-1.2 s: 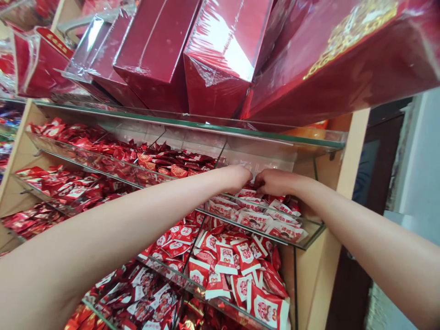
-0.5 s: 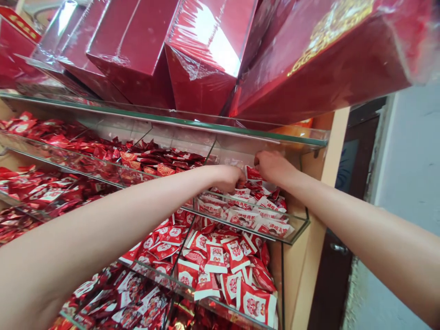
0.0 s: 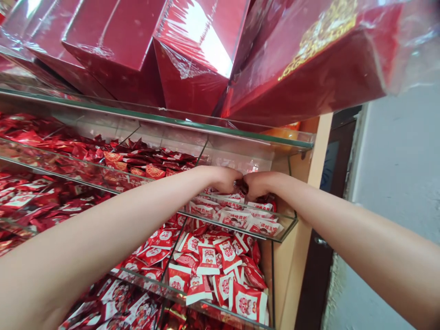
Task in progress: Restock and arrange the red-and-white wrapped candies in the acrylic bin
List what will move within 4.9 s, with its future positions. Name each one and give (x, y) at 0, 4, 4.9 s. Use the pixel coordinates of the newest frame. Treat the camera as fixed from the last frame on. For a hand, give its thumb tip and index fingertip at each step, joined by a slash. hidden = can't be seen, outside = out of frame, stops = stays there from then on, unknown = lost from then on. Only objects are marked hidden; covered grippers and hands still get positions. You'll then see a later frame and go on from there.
red-and-white wrapped candy: hidden (264, 199) (251, 171)
left hand: (236, 191)/(241, 185) (246, 195)/(243, 194) (252, 168)/(250, 149)
right hand: (253, 203)/(247, 196) (269, 177)/(263, 174) (251, 170)/(250, 155)

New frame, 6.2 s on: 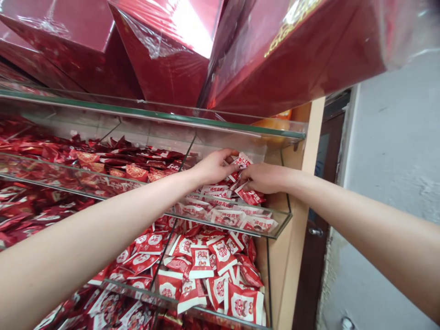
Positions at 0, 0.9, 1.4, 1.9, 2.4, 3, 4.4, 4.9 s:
red-and-white wrapped candy: (242, 163) (243, 168) (240, 162) (244, 168) (248, 167) (252, 197) hidden hidden
left hand: (240, 166)/(240, 156) (240, 173)/(241, 159) (235, 167)/(240, 155) (240, 173)/(244, 160) (245, 174)/(247, 165) (243, 191)/(245, 190) unknown
right hand: (247, 187)/(244, 188) (260, 198)/(254, 201) (250, 188)/(247, 189) (257, 195)/(252, 196) (263, 177)/(261, 180) (260, 175)/(260, 175) (215, 186)/(211, 186) (227, 183)/(226, 183)

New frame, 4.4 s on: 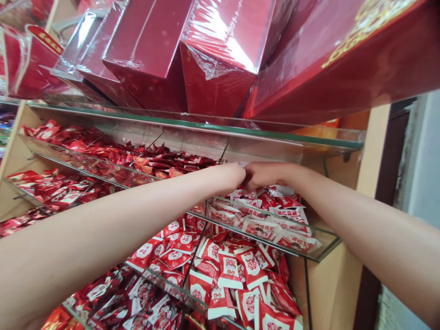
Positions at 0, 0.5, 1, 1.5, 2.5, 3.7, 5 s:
red-and-white wrapped candy: hidden hidden (236, 187) (238, 179) (253, 198) (259, 200) (255, 203)
right hand: (247, 191)/(242, 191) (258, 189)/(257, 189) (253, 189)/(251, 191) (249, 195)/(248, 194) (257, 187)/(253, 186) (266, 202)/(264, 196) (265, 203)/(261, 204)

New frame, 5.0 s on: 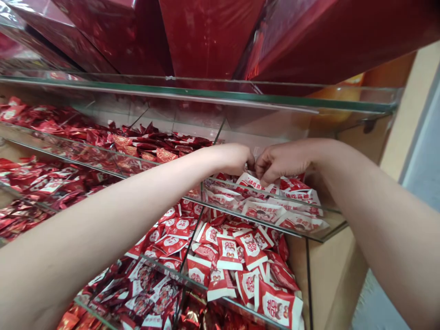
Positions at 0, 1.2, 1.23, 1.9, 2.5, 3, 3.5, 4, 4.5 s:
red-and-white wrapped candy: (254, 185) (261, 187) (262, 187) (263, 183) (263, 183) (263, 183) hidden hidden hidden
red-and-white wrapped candy: hidden hidden hidden (295, 173) (297, 181) (279, 160) (267, 176) (272, 187) (272, 187)
left hand: (246, 177)/(250, 176) (251, 184)/(251, 175) (252, 184)/(252, 175) (249, 183)/(250, 178) (254, 181)/(260, 176) (252, 180)/(253, 178) (250, 179)/(249, 180) (249, 181)/(252, 170) (263, 181)/(258, 183)
right hand: (266, 185)/(261, 185) (286, 188)/(283, 186) (285, 188)/(283, 186) (282, 175)/(282, 175) (285, 188)/(284, 183) (296, 157)/(296, 162) (288, 179)/(276, 181) (293, 175)/(276, 173) (297, 156)/(278, 147)

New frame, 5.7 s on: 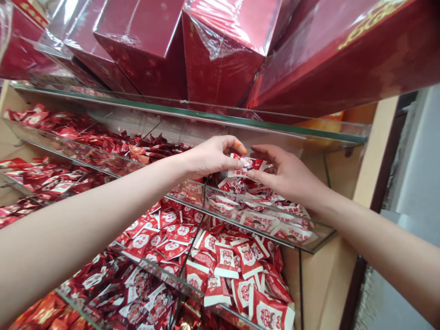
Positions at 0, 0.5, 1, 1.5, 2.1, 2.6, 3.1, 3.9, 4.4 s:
red-and-white wrapped candy: (245, 166) (239, 166) (228, 176) (262, 190) hidden hidden hidden hidden hidden
left hand: (245, 166)/(245, 156) (236, 163)/(238, 150) (223, 172)/(225, 172) (250, 192)/(250, 193) (227, 178)/(227, 186) (229, 184)/(240, 188) unknown
right hand: (250, 172)/(249, 152) (242, 168)/(244, 155) (229, 183)/(221, 177) (271, 189)/(263, 187) (263, 193)/(260, 190) (265, 201)/(263, 205) (270, 194)/(268, 198) (295, 202)/(286, 207) (295, 204)/(293, 208)

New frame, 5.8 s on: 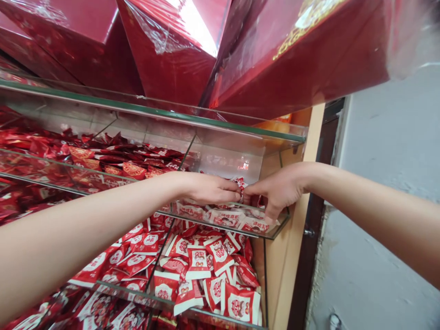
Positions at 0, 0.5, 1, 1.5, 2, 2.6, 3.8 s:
red-and-white wrapped candy: hidden (233, 190) (221, 195) (224, 194) stops
left hand: (242, 198)/(241, 200) (224, 197)/(226, 197) (221, 191)/(227, 192) (222, 188)/(225, 186) (220, 189)/(221, 185) (201, 186)/(207, 188) (219, 191)/(219, 192)
right hand: (268, 223)/(249, 214) (258, 217)/(246, 210) (246, 206)/(237, 204) (240, 188)/(229, 183) (233, 195)/(235, 194) (223, 183)/(220, 178) (229, 203)/(238, 199)

